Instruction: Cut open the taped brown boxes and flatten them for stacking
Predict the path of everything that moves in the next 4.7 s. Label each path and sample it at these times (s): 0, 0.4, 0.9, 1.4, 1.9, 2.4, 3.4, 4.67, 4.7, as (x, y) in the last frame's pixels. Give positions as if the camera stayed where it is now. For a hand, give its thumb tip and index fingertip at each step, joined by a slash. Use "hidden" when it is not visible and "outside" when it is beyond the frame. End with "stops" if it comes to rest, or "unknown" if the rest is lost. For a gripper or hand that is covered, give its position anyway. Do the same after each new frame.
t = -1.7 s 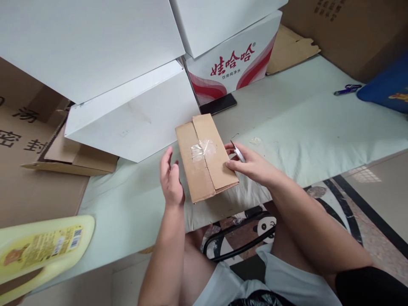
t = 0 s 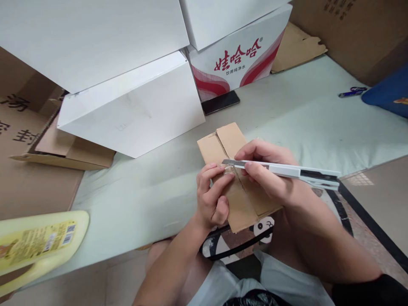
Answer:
white utility knife: (284, 172) (278, 180) (277, 185) (283, 185) (277, 190) (285, 190) (288, 185) stops
left hand: (223, 197)/(235, 175) (224, 198)/(235, 176) (224, 198)/(233, 178) (223, 198)/(226, 179) (223, 198)/(225, 182) stops
right hand: (242, 166)/(237, 164) (242, 170)/(252, 171) (242, 175)/(241, 173) (242, 178)/(241, 181) (242, 176)/(241, 178) (243, 178)/(247, 181) (243, 177)/(250, 175) stops

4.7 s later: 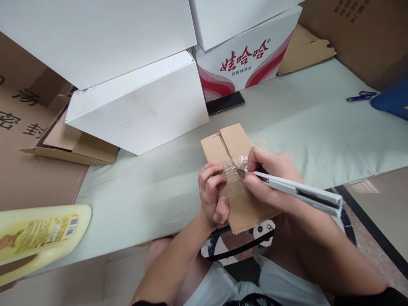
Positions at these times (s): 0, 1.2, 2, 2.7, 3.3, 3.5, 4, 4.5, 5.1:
white utility knife: (292, 188) (291, 188) (294, 191) (294, 191) (294, 190) (293, 190) (319, 178) (293, 178) (277, 192)
right hand: (247, 176)/(254, 176) (247, 177)/(252, 177) (246, 177)/(253, 177) (246, 176)/(253, 176) (246, 177)/(253, 176) (247, 176)/(254, 176) (260, 162)/(273, 164) (249, 167)/(252, 169) (245, 175)/(250, 175)

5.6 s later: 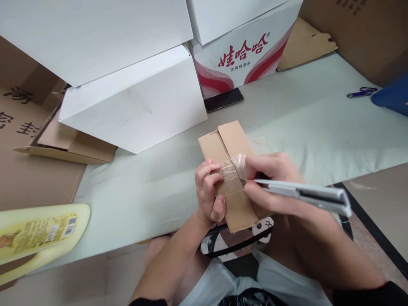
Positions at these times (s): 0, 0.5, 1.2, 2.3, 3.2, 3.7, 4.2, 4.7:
small brown cardboard box: (236, 175) (236, 175) (238, 174) (220, 174) (205, 156) (184, 150) (194, 143) (210, 140)
white utility knife: (296, 191) (276, 180) (365, 142) (257, 143) (260, 152) stops
left hand: (222, 196)/(224, 181) (221, 197)/(224, 180) (212, 191)/(233, 172) (185, 166)/(185, 172) (164, 185)/(137, 193) (138, 183)/(113, 196) (161, 154)/(157, 156) (193, 176)/(186, 162)
right hand: (250, 185)/(260, 185) (242, 164)/(243, 165) (292, 142)/(299, 135) (254, 147)/(255, 148) (217, 211)/(216, 198) (250, 170)/(255, 160) (247, 166)/(231, 142) (236, 150)/(245, 142)

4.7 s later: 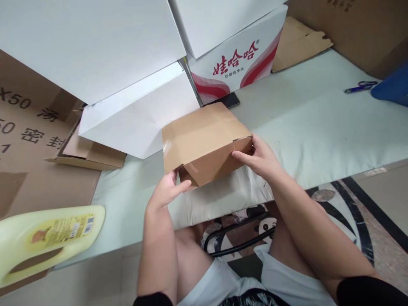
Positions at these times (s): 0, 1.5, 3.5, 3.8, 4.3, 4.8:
small brown cardboard box: (205, 144) (218, 211) (306, 50) stops
right hand: (230, 153)/(240, 144) (227, 168)/(224, 162) unknown

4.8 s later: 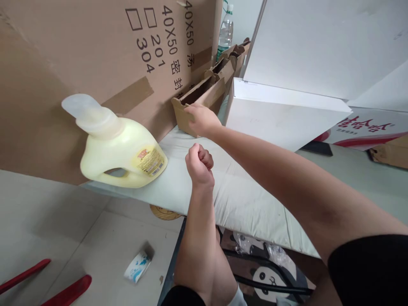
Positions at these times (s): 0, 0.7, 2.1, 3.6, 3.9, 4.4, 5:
white utility knife: (341, 205) (341, 205) (341, 205) (341, 205) (341, 205) (344, 193) outside
small brown cardboard box: (198, 104) (281, 198) (291, 186) (316, 191) (313, 191) (313, 190) (322, 193)
left hand: (197, 141)/(197, 161) (254, 144)/(245, 143) (284, 163)/(292, 163) (293, 182)/(278, 188) (330, 184)/(324, 178) (313, 190)/(331, 177) (350, 206)/(337, 171)
right hand: (183, 123)/(182, 115) (339, 233)/(337, 245) (339, 203)/(329, 199) (362, 202)/(354, 184) (352, 202)/(334, 185) (338, 195)/(338, 191) (398, 203)/(391, 204)

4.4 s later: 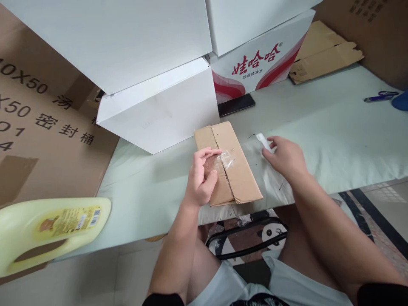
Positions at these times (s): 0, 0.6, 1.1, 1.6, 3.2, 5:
white utility knife: (266, 144) (272, 164) (256, 176) hidden hidden hidden
small brown cardboard box: (227, 164) (231, 164) (228, 164) (235, 165) (222, 152) (215, 173)
left hand: (213, 171)/(216, 153) (238, 172)/(215, 146) (234, 172)/(217, 146) (229, 170)/(226, 153) (195, 161)/(189, 155) unknown
right hand: (263, 148)/(265, 143) (250, 158)/(251, 159) (244, 169)/(243, 171) unknown

